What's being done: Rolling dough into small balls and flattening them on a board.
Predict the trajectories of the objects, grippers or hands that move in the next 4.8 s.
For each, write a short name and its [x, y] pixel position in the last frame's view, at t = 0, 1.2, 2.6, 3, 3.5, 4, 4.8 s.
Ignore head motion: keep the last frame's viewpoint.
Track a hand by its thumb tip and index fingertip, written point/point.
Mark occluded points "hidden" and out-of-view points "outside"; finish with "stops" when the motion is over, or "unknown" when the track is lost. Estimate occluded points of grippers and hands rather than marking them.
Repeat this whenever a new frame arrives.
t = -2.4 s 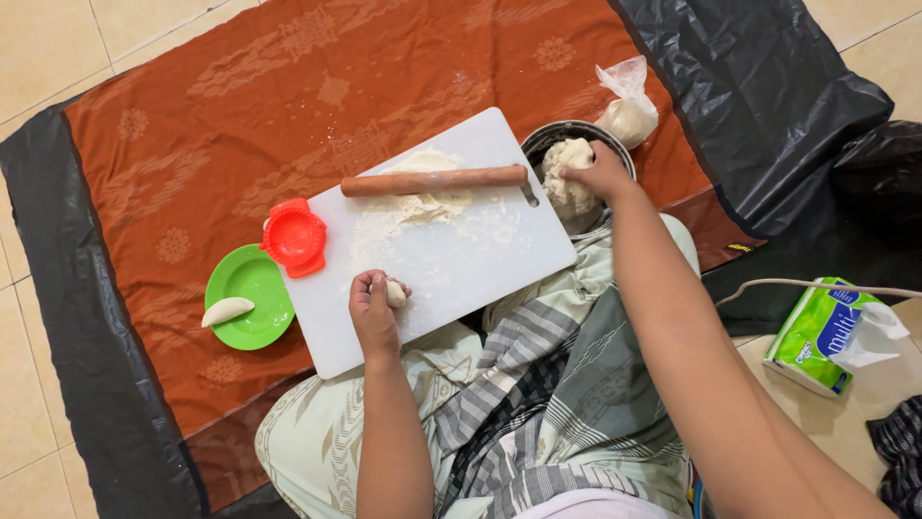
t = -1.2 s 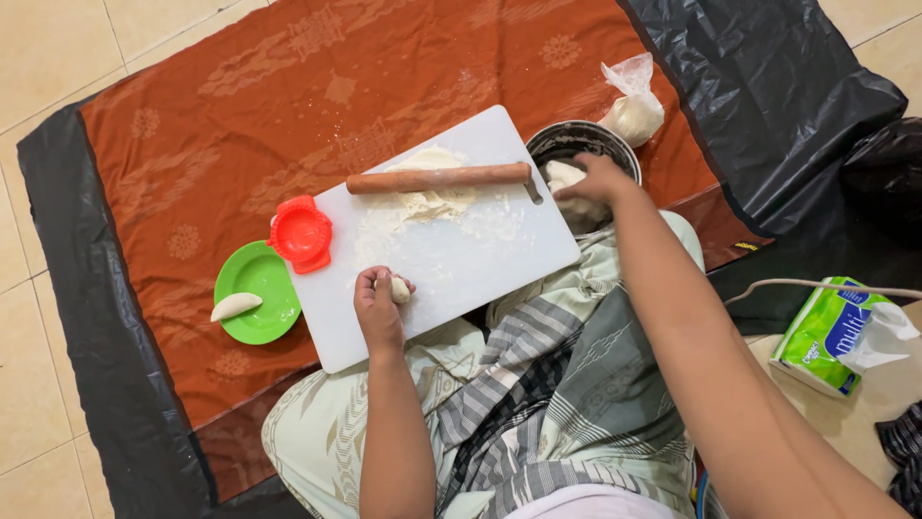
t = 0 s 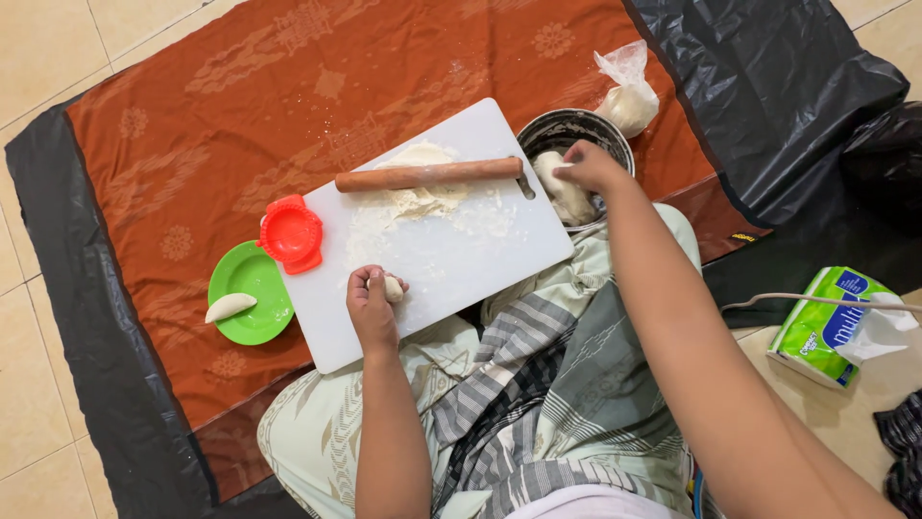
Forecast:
large lump of dough: [563, 185] [558, 166] [565, 182] [557, 180] [559, 192] [557, 197] [561, 181]
right hand: [554, 175]/[565, 164] [538, 158]/[571, 145] [559, 172]/[559, 153] [555, 172]/[551, 161] [544, 179]/[553, 169] [536, 204]/[550, 182] [545, 182]/[571, 154]

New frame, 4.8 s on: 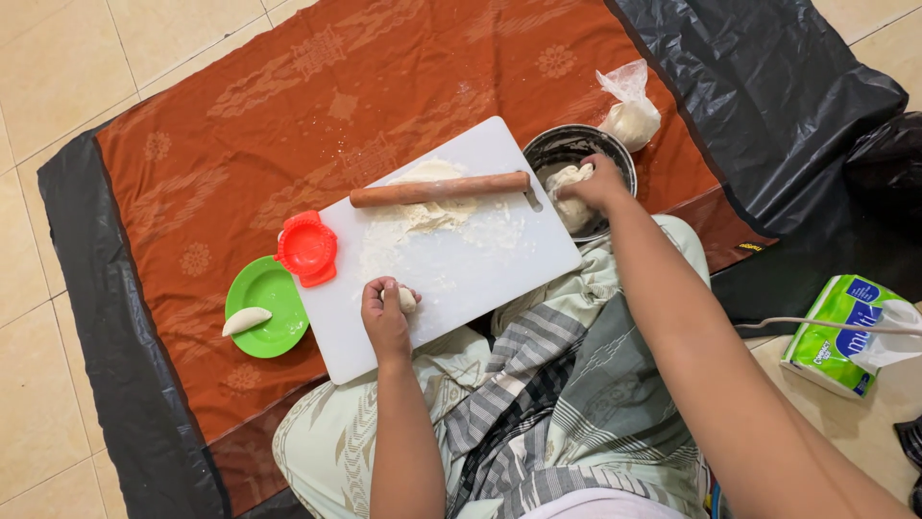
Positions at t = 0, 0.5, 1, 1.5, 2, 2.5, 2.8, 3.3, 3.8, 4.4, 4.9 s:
right hand: [554, 196]/[580, 168] [570, 193]/[565, 170] [567, 177]/[580, 160] [557, 197]/[565, 171] [560, 193]/[567, 168] [561, 194]/[555, 171] [583, 223]/[565, 163] [560, 206]/[554, 183] [560, 186]/[550, 159] [562, 186]/[568, 168] [564, 222]/[574, 165]

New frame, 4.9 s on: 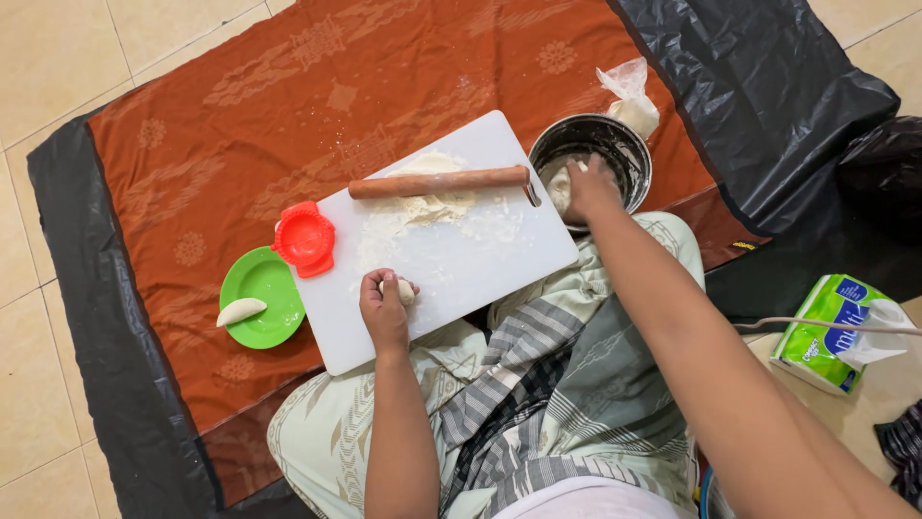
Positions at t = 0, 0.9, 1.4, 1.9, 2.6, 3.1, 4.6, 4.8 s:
large lump of dough: [563, 190] [578, 171] [567, 182] [561, 177] [575, 158] [565, 162] [569, 177] [576, 173]
right hand: [562, 218]/[572, 161] [581, 151]/[584, 167] [569, 162]/[612, 148] [561, 192]/[585, 163] [575, 164]/[584, 128] [561, 180]/[574, 155] [586, 164]/[588, 141] [588, 186]/[597, 168]

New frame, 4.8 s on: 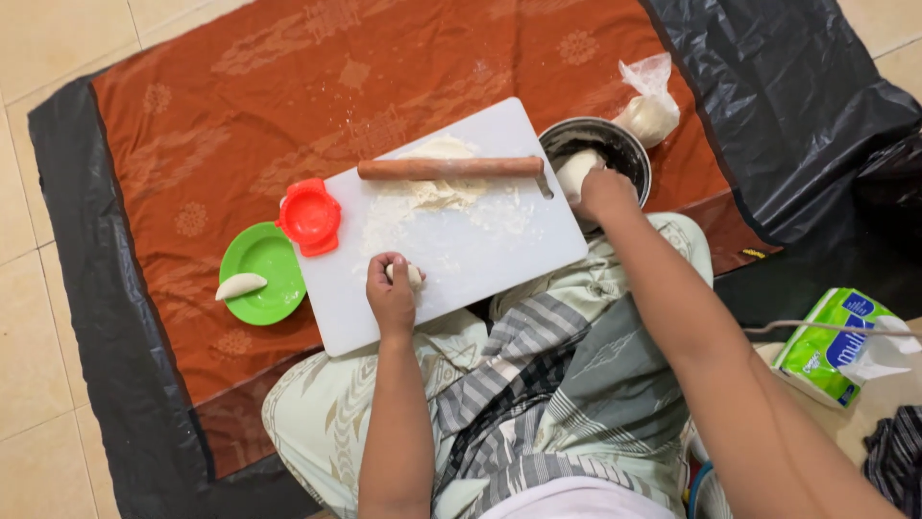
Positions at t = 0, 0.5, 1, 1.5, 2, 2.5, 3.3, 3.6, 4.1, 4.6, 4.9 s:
small dough ball: [412, 275] [415, 275] [412, 278] [422, 284] [495, 256] [405, 286] [488, 284] [466, 274] [439, 319] [490, 346] [499, 328]
left hand: [396, 257]/[399, 259] [398, 257]/[402, 258] [394, 260]/[398, 261] [391, 252]/[420, 258] [432, 263]/[444, 255] [385, 266]/[405, 269] [436, 274]/[461, 267] [445, 273]/[456, 250] [412, 289]/[441, 310] [429, 320]/[461, 300] [446, 316]/[457, 304]
right hand: [590, 190]/[601, 173] [587, 195]/[591, 154] [570, 189]/[594, 159] [450, 278]/[448, 257] [458, 252]/[469, 238] [451, 300]/[434, 258] [455, 282]/[481, 285] [483, 247]/[477, 233] [459, 351]/[443, 311] [476, 333]/[484, 357] [509, 282]/[488, 323]

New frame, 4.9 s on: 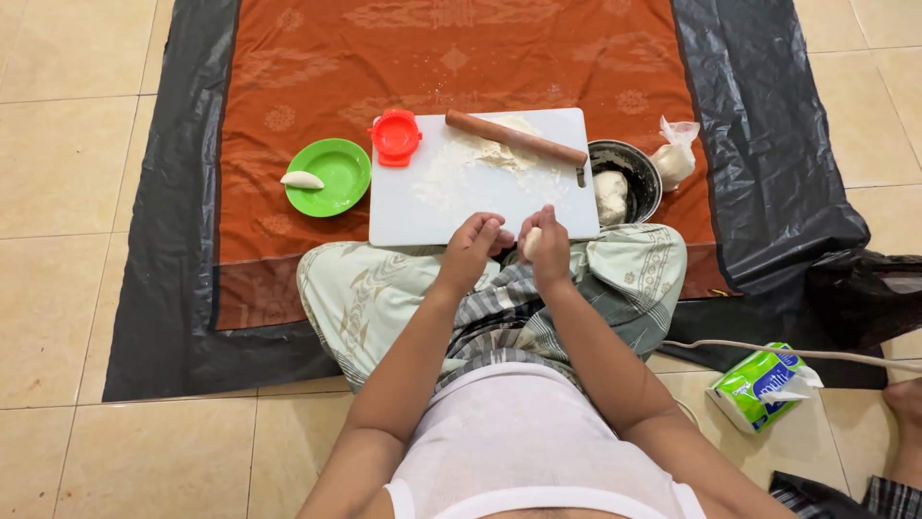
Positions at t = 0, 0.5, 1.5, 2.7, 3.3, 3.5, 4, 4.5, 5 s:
small dough ball: [532, 242] [486, 234] [534, 223] [535, 221] [462, 217] [485, 220] [544, 226] [521, 225] [497, 224]
left hand: [494, 222]/[502, 222] [460, 197]/[482, 208] [505, 211]/[507, 200] [478, 197]/[494, 201] [466, 194]/[474, 211] [478, 185]/[483, 216] [495, 206]/[509, 216] [476, 199]/[482, 196] [479, 194]/[478, 191]
right hand: [552, 206]/[525, 236] [535, 232]/[518, 215] [552, 191]/[542, 195] [507, 212]/[530, 201] [522, 220]/[491, 204] [526, 224]/[503, 204] [521, 208]/[533, 205] [529, 223]/[516, 187] [506, 221]/[493, 198]

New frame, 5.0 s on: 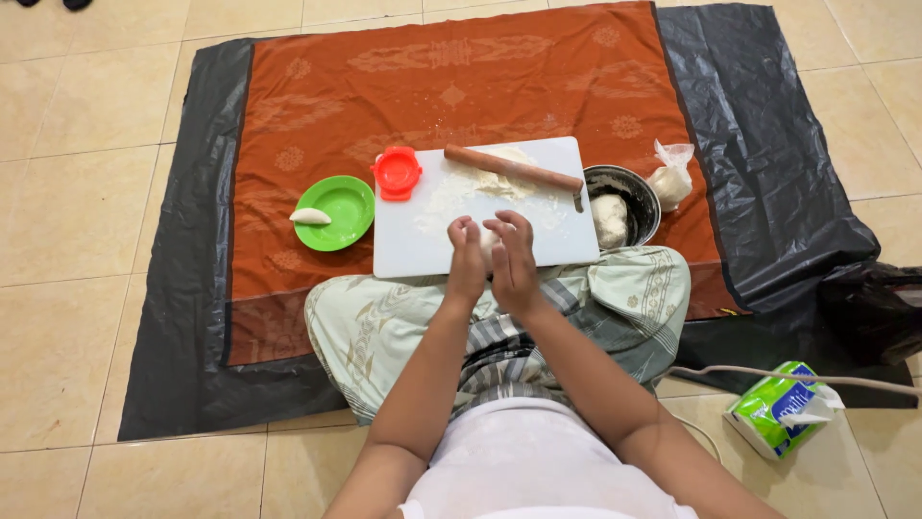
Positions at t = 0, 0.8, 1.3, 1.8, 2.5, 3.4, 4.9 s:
small dough ball: [488, 247] [484, 238] [497, 246] [535, 252] hidden [507, 247] hidden
left hand: [470, 219]/[470, 216] [487, 231]/[490, 223] [484, 221]/[489, 226] [482, 237]/[496, 237] [478, 229]/[483, 249] [500, 241]/[505, 227] [448, 233]/[456, 243]
right hand: [496, 243]/[483, 222] [515, 242]/[504, 214] [507, 244]/[492, 236] [512, 233]/[523, 256] [519, 258]/[495, 237] [528, 234]/[514, 235] [495, 257]/[481, 231]

